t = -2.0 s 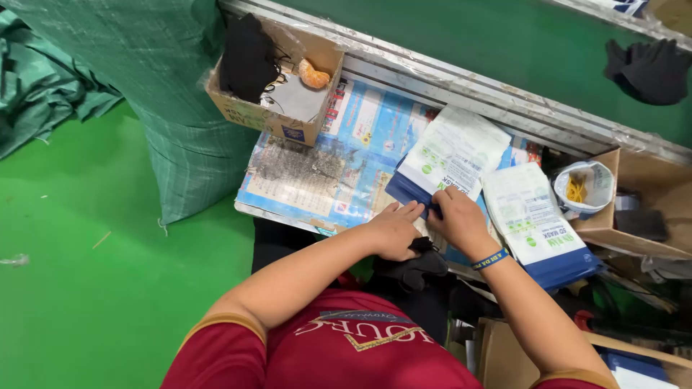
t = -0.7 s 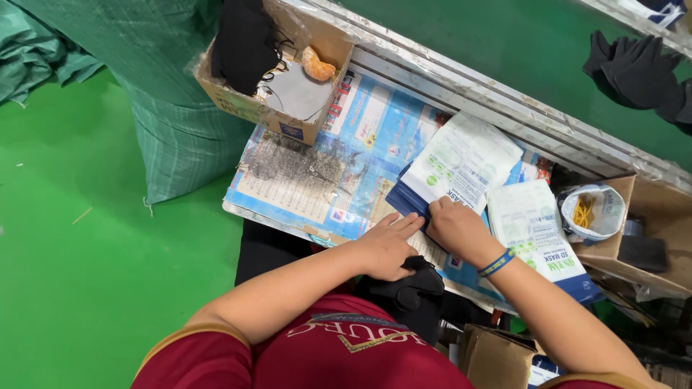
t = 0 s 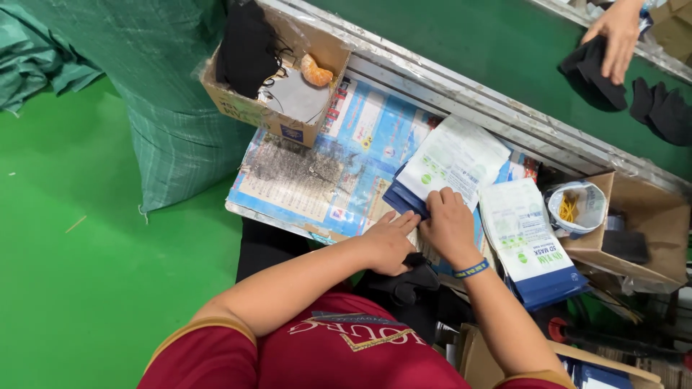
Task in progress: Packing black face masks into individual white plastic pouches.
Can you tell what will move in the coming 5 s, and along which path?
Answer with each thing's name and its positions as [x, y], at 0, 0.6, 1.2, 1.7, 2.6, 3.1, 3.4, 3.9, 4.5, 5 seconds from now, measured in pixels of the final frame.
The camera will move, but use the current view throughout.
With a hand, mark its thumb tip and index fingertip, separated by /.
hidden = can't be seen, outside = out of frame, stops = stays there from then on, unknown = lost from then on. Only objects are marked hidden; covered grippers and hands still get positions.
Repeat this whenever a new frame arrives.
bunch of black face masks: [407, 281] [414, 243] [390, 221] hidden hidden hidden hidden hidden hidden hidden
white and blue plastic pouch: [450, 171] [447, 217] [450, 210] [393, 275] [420, 288] [444, 293] [448, 285] [435, 180] outside hidden
bunch of black face masks: hidden hidden hidden hidden outside outside outside outside [623, 61] outside
left hand: [407, 270]/[413, 252] [411, 238]/[433, 219] [402, 217]/[409, 209] [396, 288]/[406, 278] [420, 273]/[410, 265] [429, 278]/[414, 269] [431, 267]/[418, 255] [416, 146]/[410, 152] [341, 203]/[347, 187] [496, 35]/[458, 17]
right hand: [427, 221]/[429, 210] [452, 205]/[439, 197] [406, 227]/[415, 194] [384, 300]/[379, 260] [437, 262]/[433, 257] [473, 267]/[473, 263] [455, 267]/[454, 267] [558, 235]/[536, 230] [574, 96]/[598, 94] [487, 64]/[501, 55]

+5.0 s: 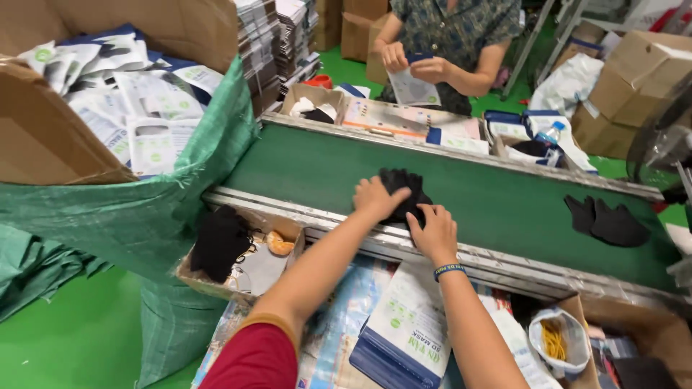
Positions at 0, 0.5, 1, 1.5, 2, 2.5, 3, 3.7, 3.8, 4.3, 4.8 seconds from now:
bunch of black face masks: [404, 194] [364, 300] outside outside outside outside outside outside outside outside outside
white and blue plastic pouch: [409, 322] [409, 322] [409, 322] [409, 322] [409, 322] [409, 322] [409, 322] [405, 364] [401, 372] [418, 385] [386, 379]
left hand: [408, 192]/[376, 183] [377, 284]/[359, 218] outside/[320, 335] outside/[312, 341] outside/[314, 369] outside/[282, 378] outside outside outside/[375, 377] [352, 370]/[363, 349] [349, 377]/[362, 355]
right hand: [407, 216]/[418, 205] [403, 287]/[403, 252] [333, 376]/[329, 345] outside/[340, 361] outside/[336, 384] [408, 368]/[406, 353] [403, 370]/[403, 354] [400, 355]/[387, 347] [402, 359]/[389, 349] [378, 370]/[375, 349] outside/[338, 369]

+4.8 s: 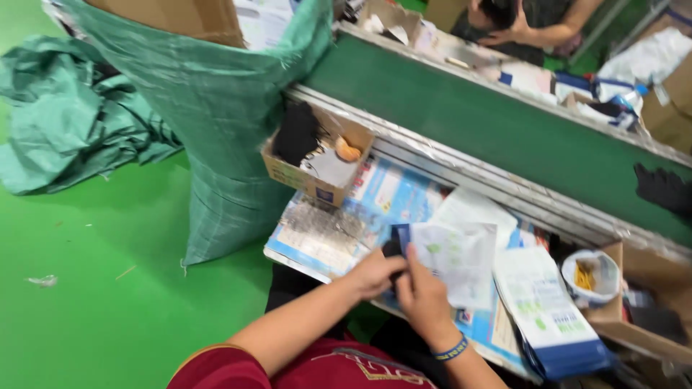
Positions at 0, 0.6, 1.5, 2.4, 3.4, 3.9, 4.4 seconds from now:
white and blue plastic pouch: [449, 261] [405, 338] [406, 93] outside hidden hidden hidden
bunch of black face masks: hidden hidden hidden hidden [676, 175] [591, 160] [449, 121]
left hand: [408, 262]/[421, 249] [397, 336]/[404, 335] [352, 83]/[351, 96] [358, 249]/[358, 235] [340, 256]/[336, 248] [345, 259]/[345, 248] [365, 251]/[365, 240]
right hand: [398, 280]/[407, 247] [409, 340]/[405, 323] [535, 301]/[527, 293] [451, 291]/[482, 280] [443, 286]/[474, 272] [570, 178]/[618, 176] [450, 143]/[462, 136]

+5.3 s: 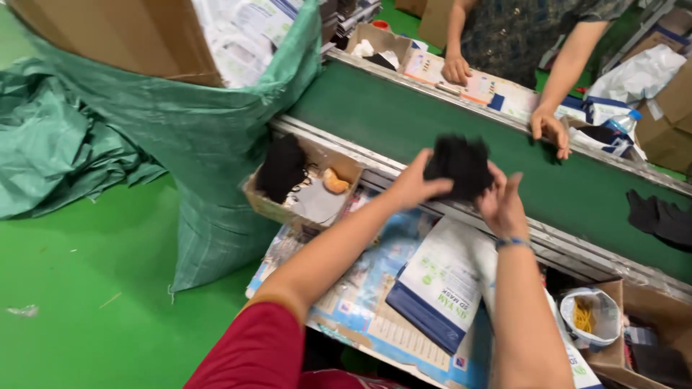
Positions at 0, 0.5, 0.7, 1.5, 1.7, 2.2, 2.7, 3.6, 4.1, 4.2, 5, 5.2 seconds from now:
bunch of black face masks: [460, 168] [362, 324] [363, 322] [380, 373] [396, 381] stops
left hand: [449, 184]/[435, 150] [363, 333]/[355, 270] [365, 340]/[363, 285] [380, 357]/[393, 323] [399, 376]/[406, 357] [404, 377]/[407, 359] stops
right hand: [503, 175]/[484, 163] [371, 319]/[370, 287] [362, 338]/[366, 291] [422, 335]/[424, 322] [429, 325]/[433, 323] [428, 325]/[432, 324] [424, 327]/[431, 326] [434, 316]/[436, 311] [406, 311]/[408, 306] [408, 308]/[410, 303] [425, 327]/[426, 320] [428, 329]/[427, 322]

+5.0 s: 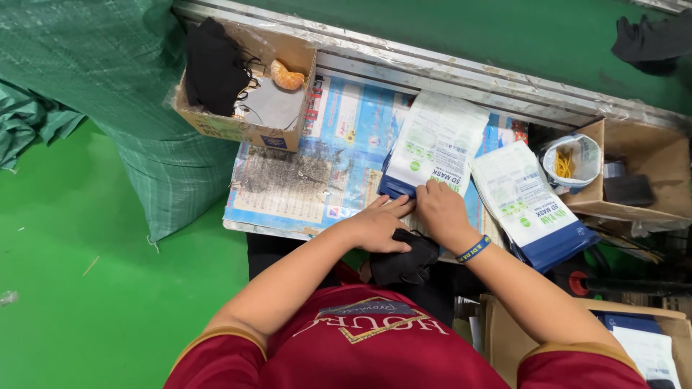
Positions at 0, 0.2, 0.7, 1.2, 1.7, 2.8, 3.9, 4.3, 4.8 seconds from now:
bunch of black face masks: [404, 259] [404, 258] [408, 258] [390, 216] [370, 219] [351, 238] hidden hidden hidden
white and blue plastic pouch: [435, 150] [435, 150] [437, 148] [430, 205] [418, 201] [398, 239] [437, 276] [446, 273] [428, 275]
left hand: [407, 252]/[409, 238] [407, 251]/[411, 239] [409, 251]/[411, 237] [387, 208]/[397, 193] [367, 206]/[370, 190] [383, 230]/[398, 224] [416, 249]/[409, 241] stops
right hand: [423, 204]/[424, 197] [426, 205]/[425, 199] [426, 195]/[425, 180] [428, 194]/[417, 187] [427, 197]/[425, 177] [379, 255]/[370, 235] [464, 235]/[461, 224] [484, 238]/[486, 228] [458, 239]/[456, 230]

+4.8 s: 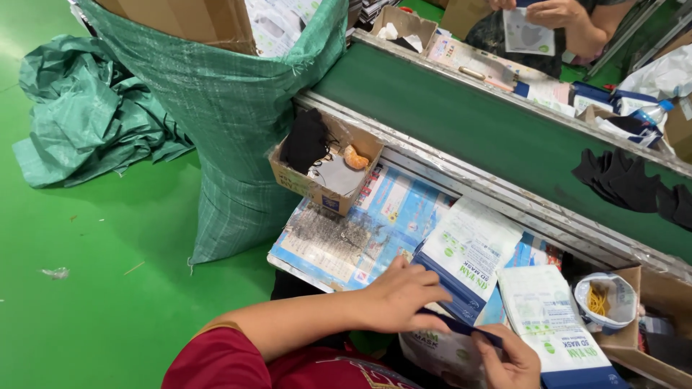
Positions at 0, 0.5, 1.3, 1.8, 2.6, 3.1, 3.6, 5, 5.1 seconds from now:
white and blue plastic pouch: [447, 346] [452, 313] outside outside hidden hidden hidden hidden hidden
bunch of black face masks: [619, 180] [619, 180] [573, 149] [498, 126] [399, 256] [420, 268] [450, 322] [416, 254] [409, 251]
left hand: [438, 327]/[436, 315] [443, 279]/[442, 277] [396, 230]/[402, 216] [491, 143]/[473, 119] [382, 281]/[387, 244] [380, 293]/[384, 278] [426, 331]/[418, 312] [425, 260]/[425, 254] [414, 259]/[414, 249]
right hand: [480, 338]/[480, 328] [525, 306]/[512, 308] [552, 172]/[579, 171] [497, 151]/[500, 152] [392, 289]/[397, 257] [382, 322]/[397, 278] [452, 293]/[456, 295] [432, 267]/[438, 246] [420, 278]/[427, 251]

